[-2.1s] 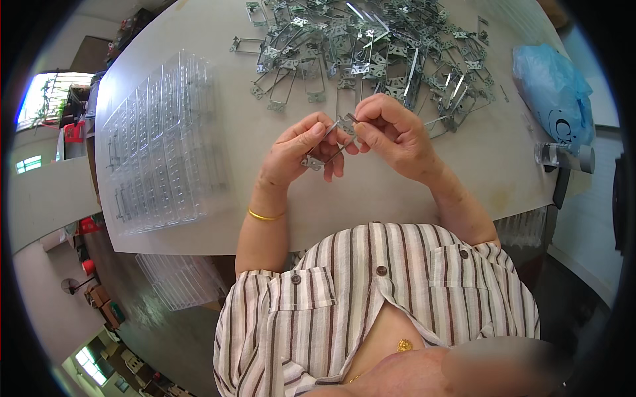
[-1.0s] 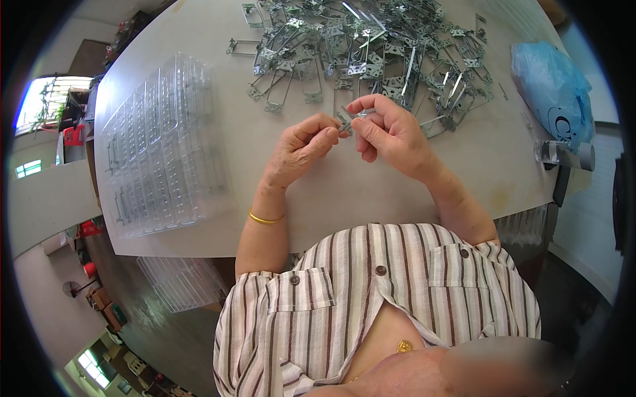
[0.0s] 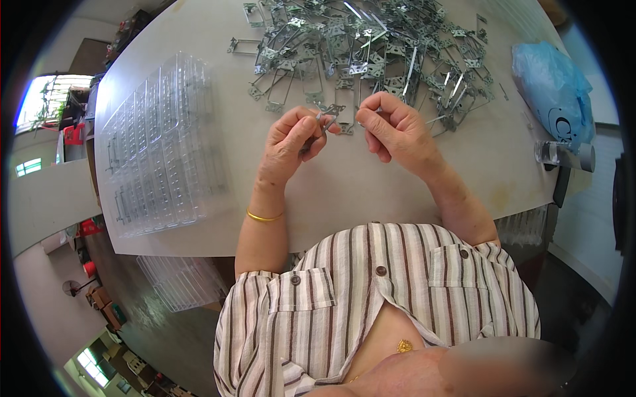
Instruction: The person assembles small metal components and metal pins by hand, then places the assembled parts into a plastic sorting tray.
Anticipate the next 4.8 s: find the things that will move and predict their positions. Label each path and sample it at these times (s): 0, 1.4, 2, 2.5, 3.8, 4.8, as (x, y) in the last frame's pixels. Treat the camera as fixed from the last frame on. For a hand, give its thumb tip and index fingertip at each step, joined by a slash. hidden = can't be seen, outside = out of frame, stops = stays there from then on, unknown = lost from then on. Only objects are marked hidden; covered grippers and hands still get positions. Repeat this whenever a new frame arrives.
metal wire bracket with end plates: (323, 124) (351, 145) (327, 134) (334, 130) (339, 134) (334, 152)
left hand: (308, 117)/(314, 130) (336, 146)/(344, 154) (315, 118)/(319, 137) (324, 125)/(335, 132) (324, 127)/(323, 118) (338, 153)/(334, 132)
right hand: (363, 112)/(361, 118) (362, 116)/(361, 129) (361, 124)/(369, 117) (358, 125)/(366, 122) (353, 145)/(358, 142) (359, 119)/(352, 116)

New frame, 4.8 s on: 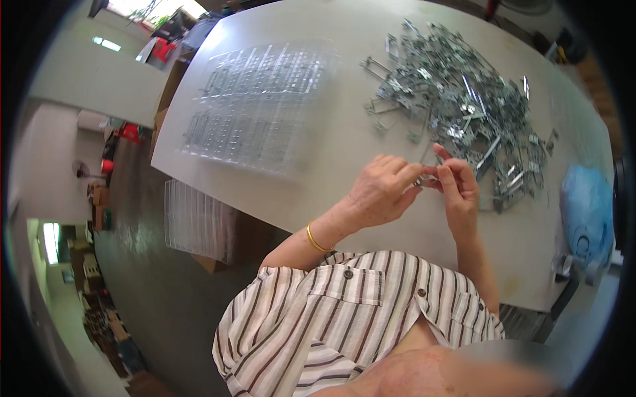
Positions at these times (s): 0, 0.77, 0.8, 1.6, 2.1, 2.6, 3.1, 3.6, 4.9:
metal wire bracket with end plates: (421, 182) (356, 164) (345, 159) (201, 113) (205, 116) (208, 121) (203, 117) (207, 129) (207, 129)
thin metal pin: hidden (424, 171) (421, 171) (400, 187) (399, 188) (397, 188) (396, 189) (396, 187) (391, 188)
left hand: (417, 187)/(424, 169) (353, 164)/(350, 160) (340, 158)/(337, 153) (200, 127)/(201, 128) (201, 127)/(201, 126) (209, 131)/(208, 130) (209, 130)/(208, 128) (241, 123)/(240, 134) outside/(296, 383)
right hand: (443, 170)/(439, 165) (429, 176)/(425, 174) (426, 178)/(423, 176) (405, 193)/(405, 193) unknown

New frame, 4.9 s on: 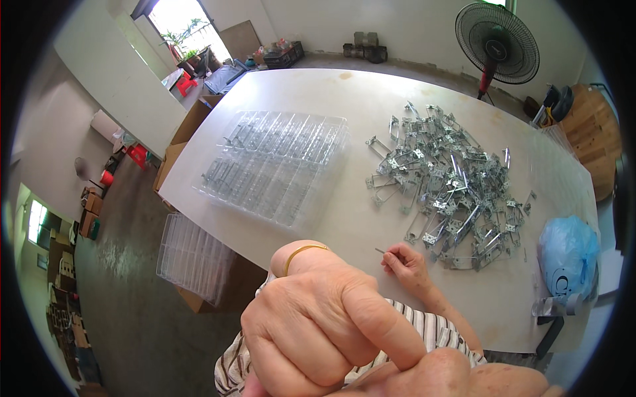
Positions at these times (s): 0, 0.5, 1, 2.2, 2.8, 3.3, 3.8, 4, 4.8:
thin metal pin: (381, 251) (380, 251) (380, 251) (379, 252) (383, 247) (392, 244) (386, 248) (386, 249) (399, 241)
left hand: outside/(319, 371) (264, 391)/(315, 367) (272, 396)/(316, 366) (283, 391)/(331, 368) (295, 390)/(342, 366) (333, 154)/(363, 166) (402, 165)/(394, 151) (403, 166)/(397, 154) (415, 188)/(411, 175)
right hand: (387, 256)/(386, 258) (387, 256)/(386, 258) (386, 256)/(386, 258) (386, 256)/(385, 258) (389, 256)/(386, 255) (393, 251)/(391, 254) (388, 255)/(387, 258) (388, 256)/(386, 259) (399, 249)/(397, 249)

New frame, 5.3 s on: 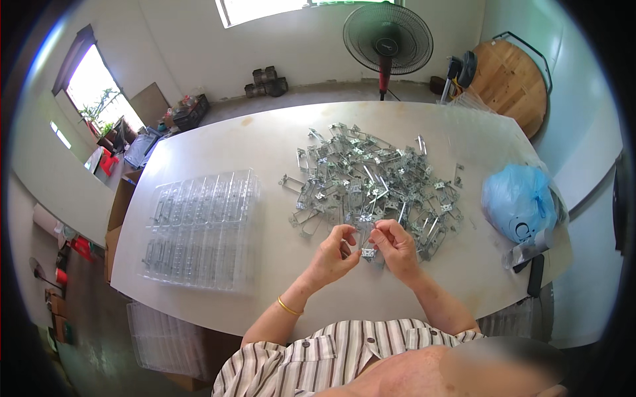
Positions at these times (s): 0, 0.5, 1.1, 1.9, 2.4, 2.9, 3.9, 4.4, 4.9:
thin metal pin: (374, 226) (372, 231) (369, 244) (370, 244) (371, 251) (369, 256) (371, 252) (378, 253) (378, 264)
metal wire bracket with end plates: (359, 238) (346, 265) (348, 256) (356, 255) (363, 254) (365, 264) (351, 259) (358, 252) (365, 259)
left hand: (358, 253)/(353, 231) (348, 242)/(355, 250) (342, 243)/(345, 255) (349, 251)/(362, 243) (356, 261)/(365, 249) (363, 270)/(369, 262) (345, 250)/(357, 247) (347, 254)/(358, 249) (356, 261)/(367, 260)
right hand: (374, 234)/(375, 233) (373, 238)/(376, 236) (374, 250)/(373, 247) (376, 252)/(378, 250) (375, 254)/(374, 247) (376, 255)/(375, 260) (375, 258)/(374, 258) (375, 258)/(376, 253) (382, 249)/(373, 257)

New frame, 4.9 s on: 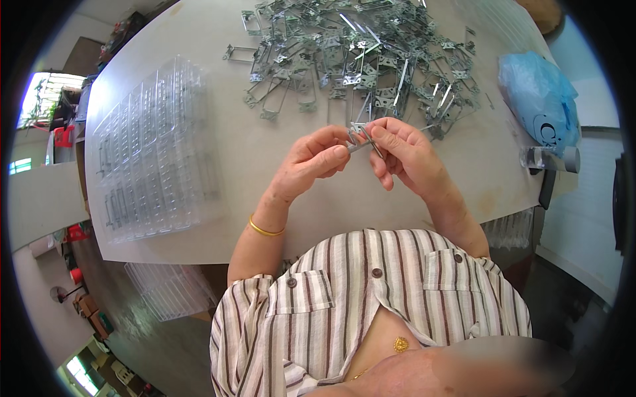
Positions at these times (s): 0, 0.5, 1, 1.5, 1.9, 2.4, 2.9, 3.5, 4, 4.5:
thin metal pin: (375, 146) (380, 160) (389, 127) (368, 135) (368, 137) (365, 140) (363, 146) (368, 137) (360, 140) (360, 141)
metal wire bracket with end plates: (356, 140) (359, 152) (343, 150) (336, 145) (349, 135) (344, 145) (340, 156) (315, 132) (337, 155) (335, 153)
left hand: (344, 145)/(359, 141) (353, 156)/(361, 149) (338, 136)/(352, 142) (330, 133)/(344, 137) (338, 135)/(345, 138) unknown
right hand: (379, 126)/(366, 136) (372, 138)/(370, 150) (398, 119)/(396, 121) (373, 144)/(381, 137) (370, 145)/(377, 139) (371, 149)/(371, 145) (372, 150)/(370, 143) (377, 142)/(369, 141) (372, 148)/(370, 146) (372, 148)/(368, 146)

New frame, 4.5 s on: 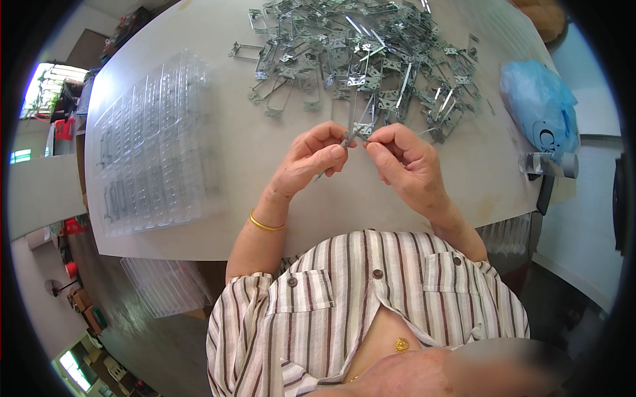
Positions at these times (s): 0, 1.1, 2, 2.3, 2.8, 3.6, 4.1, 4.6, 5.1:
thin metal pin: (364, 141) (377, 139) (363, 134) hidden hidden hidden hidden hidden hidden
metal wire bracket with end plates: (339, 152) (368, 157) (347, 135) (364, 135) (375, 140) (378, 117) (369, 133) (342, 176) (206, 198)
left hand: (340, 146)/(352, 143) (357, 169)/(356, 165) (335, 139)/(346, 143) (356, 153)/(359, 153) (365, 167)/(366, 168) (366, 133)/(365, 131) (342, 136)/(338, 141) (324, 186)/(325, 181) (197, 190)/(194, 189)
right hand: (375, 148)/(372, 146) (385, 130)/(382, 140) (373, 142)/(368, 138) (381, 139)/(373, 134) (383, 121)/(384, 131) (409, 97)/(399, 103) (422, 103)/(410, 107) (396, 135)/(385, 136) (333, 161)/(331, 169)

